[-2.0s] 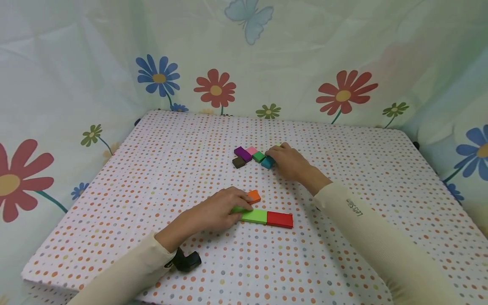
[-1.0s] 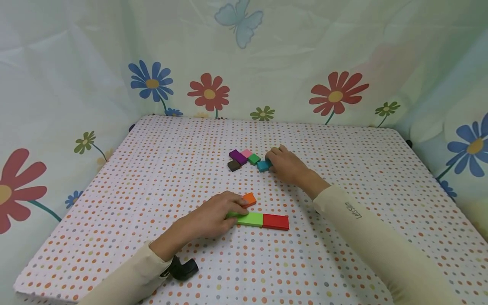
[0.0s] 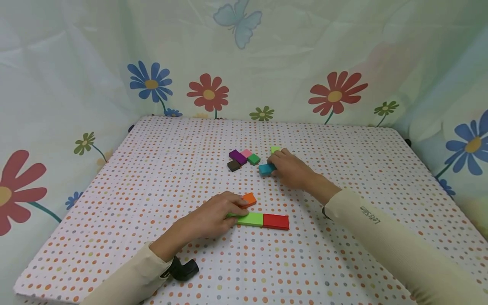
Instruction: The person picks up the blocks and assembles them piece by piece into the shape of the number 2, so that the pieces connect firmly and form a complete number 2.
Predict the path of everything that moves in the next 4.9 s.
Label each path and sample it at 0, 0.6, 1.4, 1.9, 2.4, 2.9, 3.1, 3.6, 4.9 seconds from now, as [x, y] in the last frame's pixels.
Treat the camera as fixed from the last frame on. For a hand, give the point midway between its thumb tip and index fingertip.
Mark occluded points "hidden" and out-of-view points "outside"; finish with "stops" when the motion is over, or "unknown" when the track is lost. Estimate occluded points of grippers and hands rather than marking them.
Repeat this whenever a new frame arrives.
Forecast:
teal blue rectangular block: [267, 169] [266, 174] [263, 180] [262, 186] [261, 190] stops
right hand: [281, 169] [280, 174] [277, 180] [275, 186] [274, 190] [274, 192] [275, 194] [274, 195] [277, 178]

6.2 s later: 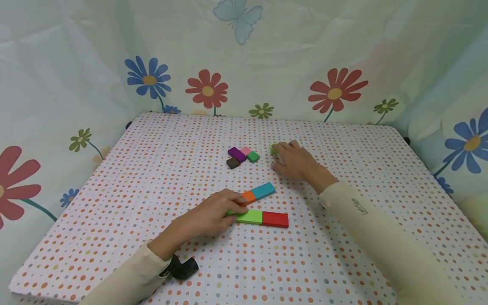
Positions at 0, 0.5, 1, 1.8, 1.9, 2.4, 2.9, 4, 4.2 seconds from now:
small lime green square block: [274, 149] [274, 149] [274, 149] [275, 148] [275, 148] [274, 147] [273, 149] [265, 143] [264, 144]
right hand: [283, 155] [281, 154] [281, 149] [284, 145] [284, 145] [284, 146] [284, 149] [276, 144] [276, 145]

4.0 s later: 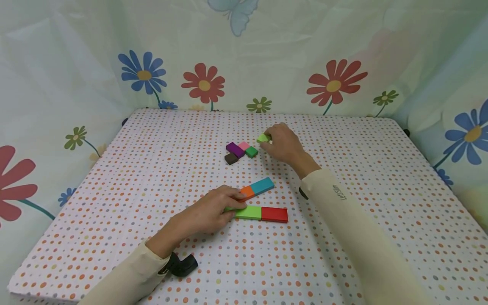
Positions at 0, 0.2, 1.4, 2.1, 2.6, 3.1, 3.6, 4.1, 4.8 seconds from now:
small lime green square block: [263, 138] [262, 139] [265, 156] [270, 169] [275, 171] [275, 172] stops
right hand: [275, 140] [275, 140] [278, 159] [280, 170] [286, 172] [286, 175] [286, 178] [287, 179] [290, 175]

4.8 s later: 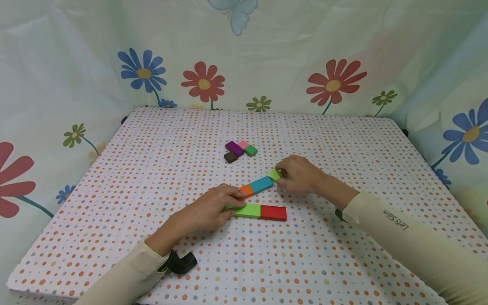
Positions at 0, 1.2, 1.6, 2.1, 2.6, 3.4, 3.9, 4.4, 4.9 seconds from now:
small dark green square block: [251, 150] [251, 150] [251, 150] [251, 150] [251, 150] [250, 150] [250, 150] [255, 148] [262, 150]
right hand: [289, 174] [273, 160] [270, 156] [266, 152] [265, 149] [262, 153] [263, 154] [268, 152] [274, 151]

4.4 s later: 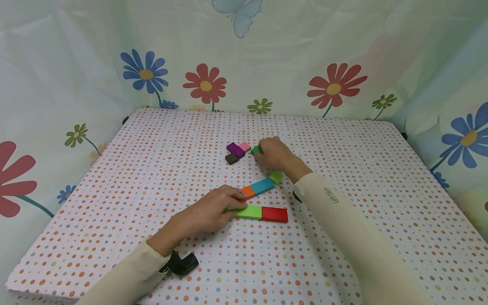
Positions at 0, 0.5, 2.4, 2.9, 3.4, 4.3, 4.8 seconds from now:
small dark green square block: [256, 150] [263, 151] [276, 165] stops
right hand: [269, 154] [275, 152] [287, 165] [288, 167] [288, 165] [279, 179] [273, 199]

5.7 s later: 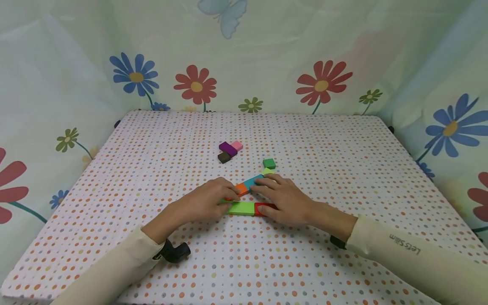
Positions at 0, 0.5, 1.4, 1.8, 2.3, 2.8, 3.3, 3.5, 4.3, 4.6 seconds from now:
small pink block: [237, 145] [237, 145] [237, 145] [237, 145] [237, 145] [237, 145] [238, 145] [240, 144] [251, 146] [255, 149]
left hand: [245, 204] [246, 177] [247, 150] [245, 145] [244, 144] [247, 146] [248, 147] [248, 147] [262, 147] [267, 150]

